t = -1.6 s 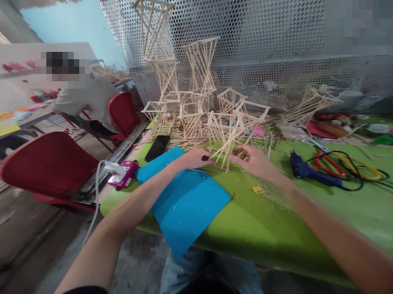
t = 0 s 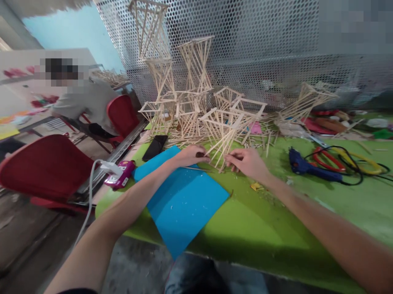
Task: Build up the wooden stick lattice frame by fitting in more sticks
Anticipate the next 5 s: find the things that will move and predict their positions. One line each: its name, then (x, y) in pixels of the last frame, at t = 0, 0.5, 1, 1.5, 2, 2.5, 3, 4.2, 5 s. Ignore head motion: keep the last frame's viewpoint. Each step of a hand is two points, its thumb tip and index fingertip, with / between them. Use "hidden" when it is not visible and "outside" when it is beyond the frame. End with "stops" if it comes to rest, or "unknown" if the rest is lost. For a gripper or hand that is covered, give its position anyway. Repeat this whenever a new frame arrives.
wooden stick lattice frame: (223, 136) (224, 138) (229, 138) (225, 135) (223, 138) (223, 138) (223, 139) (214, 113) (199, 146)
thin wooden stick: (195, 169) (195, 169) (195, 169) (195, 169) (187, 171) (206, 177) (274, 146) (262, 150) (239, 174)
left hand: (211, 160)/(208, 161) (209, 160)/(210, 160) (206, 152)/(206, 152) (207, 155)/(205, 156) (193, 173)/(193, 170) (217, 165)/(215, 167) (207, 162)/(207, 156) (186, 125)/(188, 117) (185, 124)/(190, 118)
right hand: (223, 157)/(227, 163) (225, 157)/(230, 166) (239, 145)/(242, 152) (243, 143)/(243, 149) (244, 143)/(244, 150) (234, 157)/(228, 151) (287, 127)/(282, 129) (272, 132)/(265, 134) (233, 158)/(235, 162)

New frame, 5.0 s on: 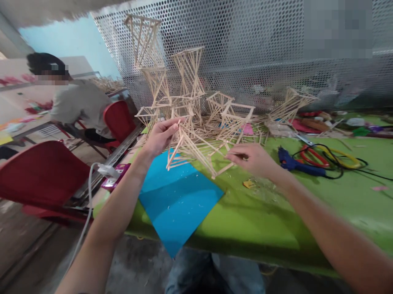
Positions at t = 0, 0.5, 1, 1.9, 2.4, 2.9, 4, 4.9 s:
wooden stick lattice frame: (193, 147) (204, 137) (216, 139) (215, 142) (214, 142) (215, 142) (222, 138) (221, 137)
left hand: (179, 126)/(184, 121) (184, 145)/(183, 146) (205, 164)/(204, 163) (202, 161)/(202, 162) (202, 163)/(202, 163) (202, 162)/(201, 162) (210, 168)/(209, 167) (207, 164)/(206, 162)
right hand: (225, 157)/(228, 161) (227, 154)/(231, 162) (223, 160)/(224, 164) (216, 166)/(217, 169) (216, 164)/(217, 167) (218, 164)/(218, 166) (214, 163)/(214, 162) (217, 163)/(217, 161)

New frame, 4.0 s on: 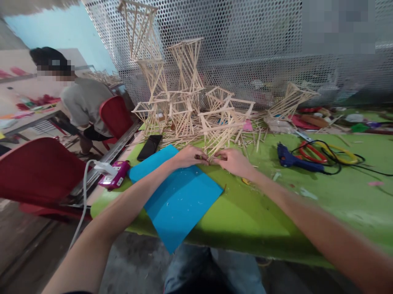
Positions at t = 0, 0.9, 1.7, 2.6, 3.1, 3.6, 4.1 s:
left hand: (209, 164)/(208, 163) (206, 160)/(204, 159) (202, 159)/(203, 158) (213, 163)/(209, 160) (206, 161)/(206, 161) (205, 162)/(207, 161) (209, 167)/(207, 161)
right hand: (213, 159)/(213, 159) (215, 160)/(215, 158) (231, 136)/(229, 134) (230, 132)/(231, 134) (231, 130)/(229, 129) (224, 129)/(232, 125) (224, 130)/(229, 130)

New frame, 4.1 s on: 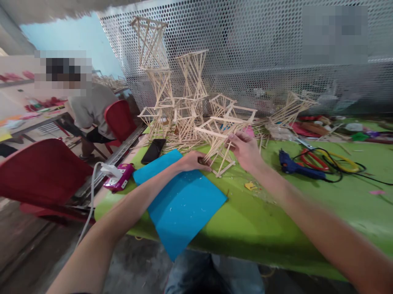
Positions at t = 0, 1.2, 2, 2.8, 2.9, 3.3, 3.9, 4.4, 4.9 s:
left hand: (212, 172)/(210, 166) (211, 169)/(209, 166) (215, 171)/(212, 166) (210, 162)/(212, 159) (213, 165)/(214, 162) (213, 165)/(212, 165) (213, 172)/(209, 151) (203, 166)/(203, 160) (209, 167)/(206, 166)
right hand: (228, 136)/(232, 136) (231, 134)/(234, 137) (231, 134)/(234, 136) (231, 139)/(234, 140) (232, 140)/(233, 136) (231, 138)/(229, 137) (243, 131)/(238, 137) (226, 153)/(224, 156) (211, 166)/(214, 171)

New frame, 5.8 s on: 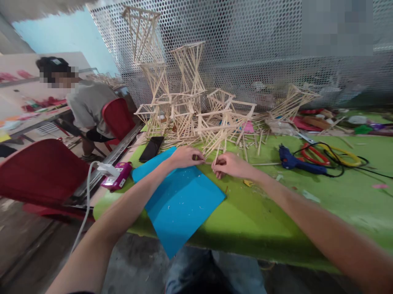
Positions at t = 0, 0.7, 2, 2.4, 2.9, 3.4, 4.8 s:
wooden stick lattice frame: (220, 136) (216, 138) (214, 138) (213, 137) (213, 139) (213, 138) (209, 139)
thin wooden stick: (218, 150) (231, 141) (214, 146) (211, 144) (213, 143) (214, 141) (210, 138)
left hand: (204, 162)/(203, 161) (198, 152)/(199, 151) (198, 164)/(198, 160) (199, 163)/(199, 151) (201, 164)/(203, 159) (204, 163)/(203, 160) (199, 161)/(199, 159)
right hand: (212, 169)/(213, 171) (206, 162)/(208, 166) (222, 129)/(223, 133) (218, 126)/(219, 130) (219, 126)/(220, 129) (222, 125)/(221, 129) (220, 121)/(221, 124)

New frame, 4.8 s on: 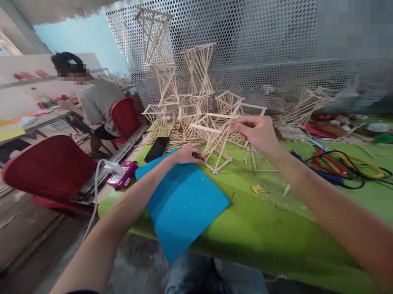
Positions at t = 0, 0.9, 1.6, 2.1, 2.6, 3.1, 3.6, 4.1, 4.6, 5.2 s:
thin wooden stick: (218, 141) (218, 142) (220, 138) (246, 147) (241, 166) stops
left hand: (205, 164)/(205, 162) (204, 164)/(205, 162) (204, 164)/(205, 162) (205, 161)/(205, 159) (203, 156)/(202, 156) (208, 159)/(207, 159) (207, 161)/(206, 159) stops
right hand: (230, 124)/(230, 127) (227, 126)/(229, 130) (239, 122)/(237, 124) (250, 113)/(249, 122) (233, 150)/(233, 146) (230, 130)/(228, 127) (234, 129)/(232, 132) (239, 126)/(233, 133) (240, 128)/(233, 131) (246, 125)/(239, 127)

